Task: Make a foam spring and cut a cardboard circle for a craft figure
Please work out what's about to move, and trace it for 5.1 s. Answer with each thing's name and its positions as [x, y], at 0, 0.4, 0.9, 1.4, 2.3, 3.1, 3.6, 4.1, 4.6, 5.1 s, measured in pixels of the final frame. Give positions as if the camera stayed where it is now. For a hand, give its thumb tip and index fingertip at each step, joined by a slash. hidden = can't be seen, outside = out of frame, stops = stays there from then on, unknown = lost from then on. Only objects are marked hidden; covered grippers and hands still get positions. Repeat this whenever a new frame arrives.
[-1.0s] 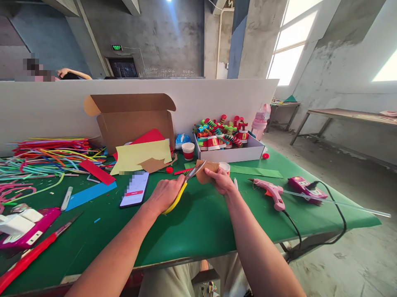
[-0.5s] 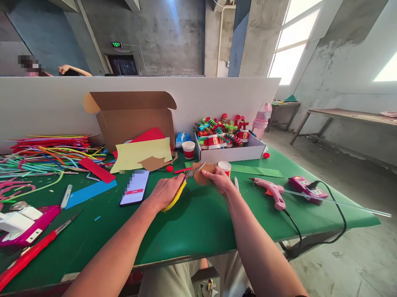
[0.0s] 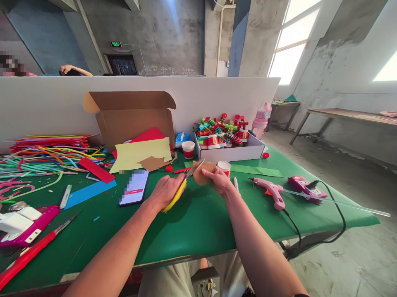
yellow-handled scissors: [184, 182] [184, 182] [184, 182] [183, 182] [180, 174] [186, 179] stops
brown cardboard circle piece: [203, 172] [204, 173] [204, 174] [206, 175] [196, 153] [205, 163] stops
left hand: [183, 184]/[182, 182] [180, 183]/[181, 183] [180, 181]/[180, 183] [178, 182]/[179, 183] [179, 176]/[179, 173] [182, 182]/[185, 176] [180, 183]/[183, 178] stops

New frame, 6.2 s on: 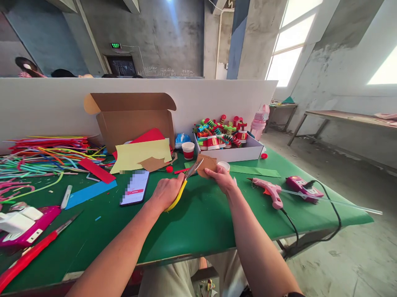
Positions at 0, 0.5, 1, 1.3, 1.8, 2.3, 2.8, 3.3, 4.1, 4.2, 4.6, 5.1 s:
yellow-handled scissors: [185, 180] [185, 180] [183, 181] [183, 180] [184, 181] [184, 180] [183, 179] [172, 173] [183, 175] [183, 176] [185, 180] [186, 180]
brown cardboard circle piece: [207, 166] [207, 166] [207, 168] [205, 167] [200, 170] [202, 171] [203, 174] [193, 176] [204, 166] stops
left hand: [180, 183]/[182, 180] [179, 186]/[182, 181] [179, 187]/[182, 183] [180, 184]/[182, 180] [181, 182]/[182, 178] [179, 185]/[181, 181] [179, 183]/[181, 179] [184, 174]/[182, 168] [182, 182]/[186, 173] stops
right hand: [203, 169]/[204, 164] [204, 170]/[203, 164] [204, 171]/[203, 165] [203, 170]/[202, 167] [198, 174]/[197, 169] [200, 175]/[199, 170] [200, 175]/[200, 170] [191, 179]/[189, 175] [201, 165]/[202, 162] [202, 165]/[202, 161] [200, 167]/[201, 162] [199, 168]/[201, 163]

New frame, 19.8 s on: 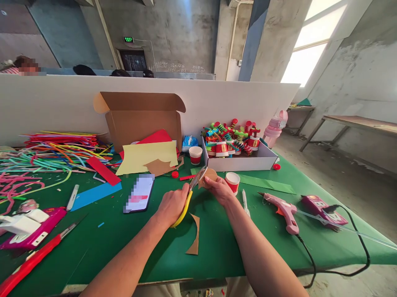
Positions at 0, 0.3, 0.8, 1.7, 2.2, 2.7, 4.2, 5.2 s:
yellow-handled scissors: [190, 191] [190, 191] [189, 192] [189, 191] [190, 192] [189, 191] [173, 178] outside
brown cardboard circle piece: [209, 176] [210, 176] [210, 176] [209, 177] [210, 177] [209, 176] [203, 177] outside
left hand: [185, 195]/[187, 194] [185, 196]/[187, 195] [185, 194]/[186, 193] [185, 195]/[187, 194] [185, 197]/[187, 195] [185, 194]/[186, 192] [182, 180]/[180, 175] outside/[192, 283]
right hand: [204, 178]/[203, 175] [205, 178]/[204, 175] [204, 176]/[205, 174] [204, 179]/[203, 175] [204, 179]/[205, 175] [204, 176]/[205, 174] [200, 179]/[201, 173] outside

